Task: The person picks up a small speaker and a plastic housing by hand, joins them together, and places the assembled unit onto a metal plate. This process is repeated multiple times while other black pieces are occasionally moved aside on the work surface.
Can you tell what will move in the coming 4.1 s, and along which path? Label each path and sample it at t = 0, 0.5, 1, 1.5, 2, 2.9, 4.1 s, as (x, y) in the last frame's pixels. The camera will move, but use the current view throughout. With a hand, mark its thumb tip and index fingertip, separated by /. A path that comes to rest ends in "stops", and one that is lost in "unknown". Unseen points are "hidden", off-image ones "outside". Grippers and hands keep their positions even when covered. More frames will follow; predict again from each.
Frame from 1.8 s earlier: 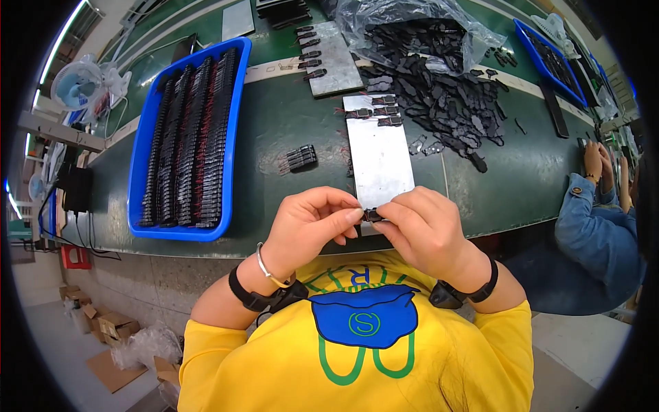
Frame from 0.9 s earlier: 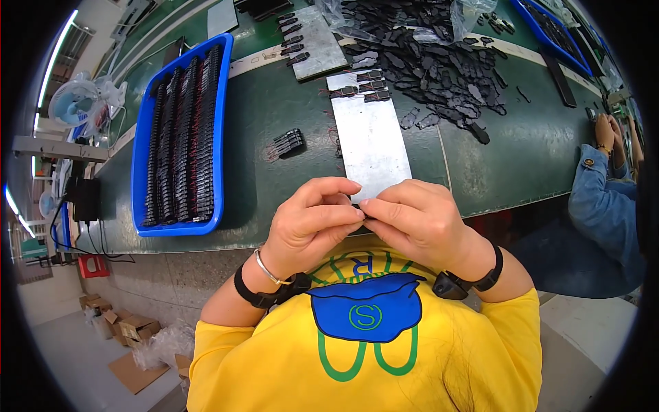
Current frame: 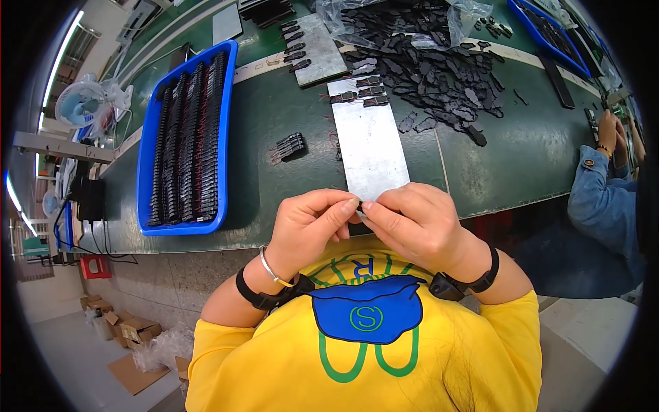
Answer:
black speaker housing with red wires: (360, 207) (368, 217) (359, 212) (368, 212) (373, 221) (375, 219) (371, 227)
flat black plastic cover: (477, 136) (477, 136) (480, 137) (460, 162) (373, 218) (376, 218) (371, 226)
left hand: (350, 205)/(358, 202) (346, 209)/(355, 216) (332, 202)/(343, 207) (344, 205)/(351, 211) (357, 211)/(367, 219) (358, 212)/(371, 218) (360, 237)/(363, 220)
right hand: (378, 216)/(373, 207) (375, 227)/(377, 206) (482, 146)/(488, 130) (462, 171)/(468, 153) (387, 231)/(386, 211) (387, 226)/(387, 209) (379, 235)/(386, 223)

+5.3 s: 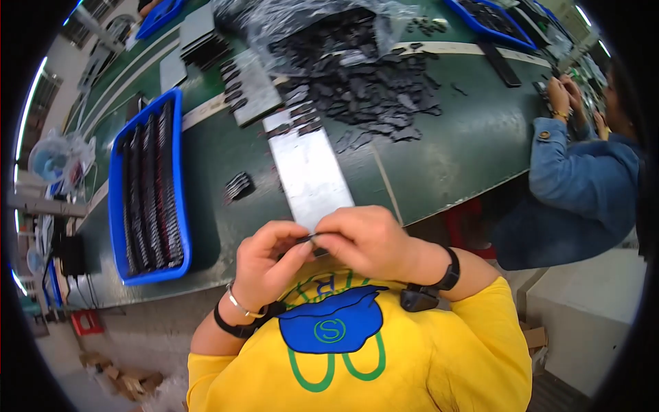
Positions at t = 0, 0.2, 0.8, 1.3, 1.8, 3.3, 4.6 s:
black speaker housing with red wires: (312, 238) (318, 243) (350, 198) (310, 218) (271, 238) (246, 191) (246, 191)
flat black plastic cover: (312, 237) (320, 242) (361, 194) hidden hidden hidden hidden
black speaker housing with red wires: (278, 130) (278, 130) (278, 130) (278, 130) hidden (284, 135) (302, 229)
left hand: (308, 247)/(306, 234) (314, 249)/(313, 238) (345, 207)/(347, 199) (351, 201)/(350, 191) (263, 243)/(263, 235) (271, 234)/(267, 226) (302, 244)/(304, 231)
right hand: (324, 236)/(320, 226) (328, 249)/(331, 236) (377, 199)/(379, 188) (373, 193)/(377, 186) (285, 246)/(274, 232) (293, 141)/(284, 127) (318, 238)/(309, 222)

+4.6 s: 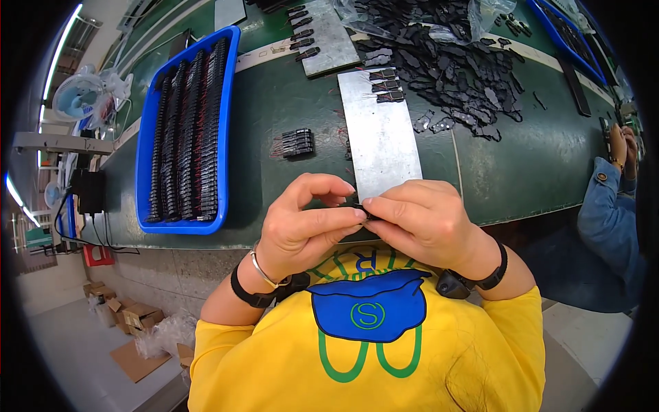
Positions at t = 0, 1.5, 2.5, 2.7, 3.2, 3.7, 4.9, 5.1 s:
black speaker housing with red wires: (362, 211) (364, 208) (362, 219) (355, 221) (366, 225) (368, 205) (356, 201) (359, 201)
flat black plastic cover: (442, 125) (442, 125) (434, 135) (433, 137) (480, 159) (485, 166) (367, 201) (365, 205)
left hand: (355, 226)/(362, 213) (347, 197)/(354, 199) (330, 206)/(336, 208) (325, 210)/(331, 212) (333, 212)/(339, 214) (334, 193)/(339, 195) (344, 191)/(358, 193) (344, 192)/(359, 192)
right hand: (374, 222)/(372, 204) (379, 217)/(378, 201) (429, 133)/(421, 117) (439, 144)/(434, 129) (489, 166)/(494, 156) (489, 173)/(490, 156) (384, 210)/(376, 190) unknown

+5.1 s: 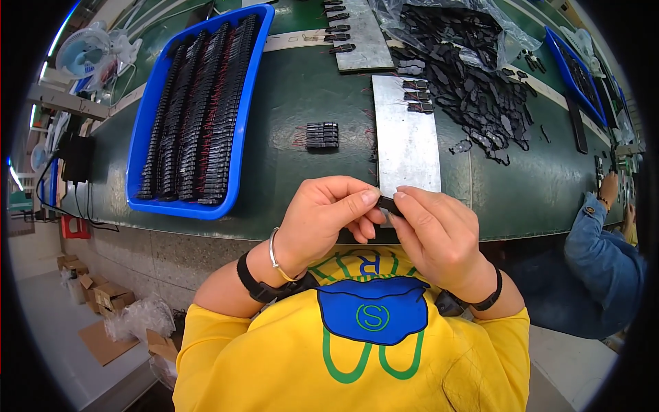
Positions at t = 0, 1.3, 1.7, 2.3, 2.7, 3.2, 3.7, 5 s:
black speaker housing with red wires: (385, 204) (379, 228) (381, 234) (376, 222) (389, 224) (378, 223) (322, 153) (322, 149)
flat black plastic cover: (390, 208) (384, 228) (388, 234) (382, 222) (394, 224) (382, 223) (323, 153) hidden
black speaker housing with red wires: (420, 107) (420, 107) (420, 107) (420, 107) (420, 107) (420, 107) (420, 107) (398, 211)
left hand: (366, 193)/(379, 195) (363, 232)/(361, 219) (370, 240)/(369, 223) (358, 230)/(358, 216) (360, 225)/(362, 203) (355, 224)/(364, 215) (307, 162)/(310, 155) (377, 211)/(383, 200)

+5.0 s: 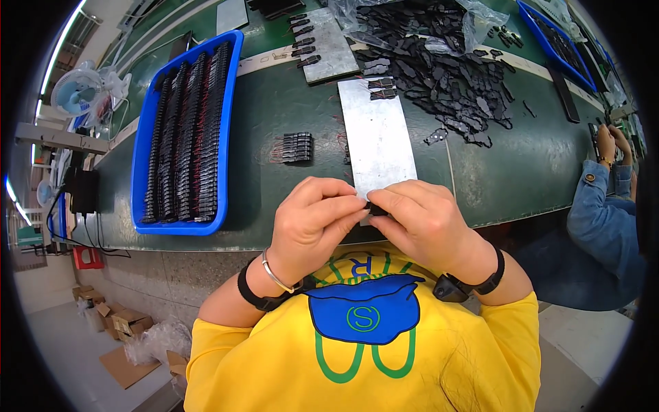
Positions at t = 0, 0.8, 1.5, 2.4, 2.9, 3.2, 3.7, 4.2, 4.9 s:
black speaker housing with red wires: (375, 208) (363, 203) (361, 212) hidden hidden (363, 219) (365, 223) (362, 221) (361, 226)
flat black plastic cover: (436, 136) (436, 136) (436, 136) (428, 149) (437, 152) (438, 152) (369, 216) (366, 220) (361, 225)
right hand: (378, 218)/(375, 198) (380, 218)/(375, 201) (386, 225)/(376, 205) (443, 151)/(437, 142) (445, 159)/(442, 145) (443, 161)/(441, 147) (386, 232)/(386, 219) (382, 229)/(381, 215) (383, 234)/(378, 221)

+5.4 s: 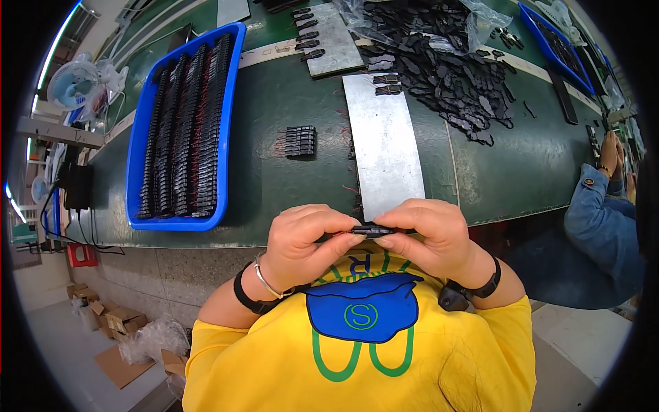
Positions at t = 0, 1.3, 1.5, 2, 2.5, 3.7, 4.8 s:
black speaker housing with red wires: (371, 231) (373, 238) (372, 239) (369, 235) (363, 235) (302, 158) (302, 158)
black speaker housing with red wires: (386, 79) (386, 79) (386, 79) (386, 79) (386, 79) (389, 78) (385, 104)
left hand: (356, 237)/(353, 226) (357, 245)/(358, 235) (355, 244)/(357, 235) (357, 244)/(358, 230) (358, 245)/(360, 225) (298, 179)/(300, 167) (330, 210)/(331, 199)
right hand: (381, 243)/(380, 223) (376, 245)/(377, 231) (377, 244)/(379, 228) (377, 248)/(382, 228) (380, 244)/(385, 232) (405, 86)/(403, 73) (395, 114)/(395, 107)

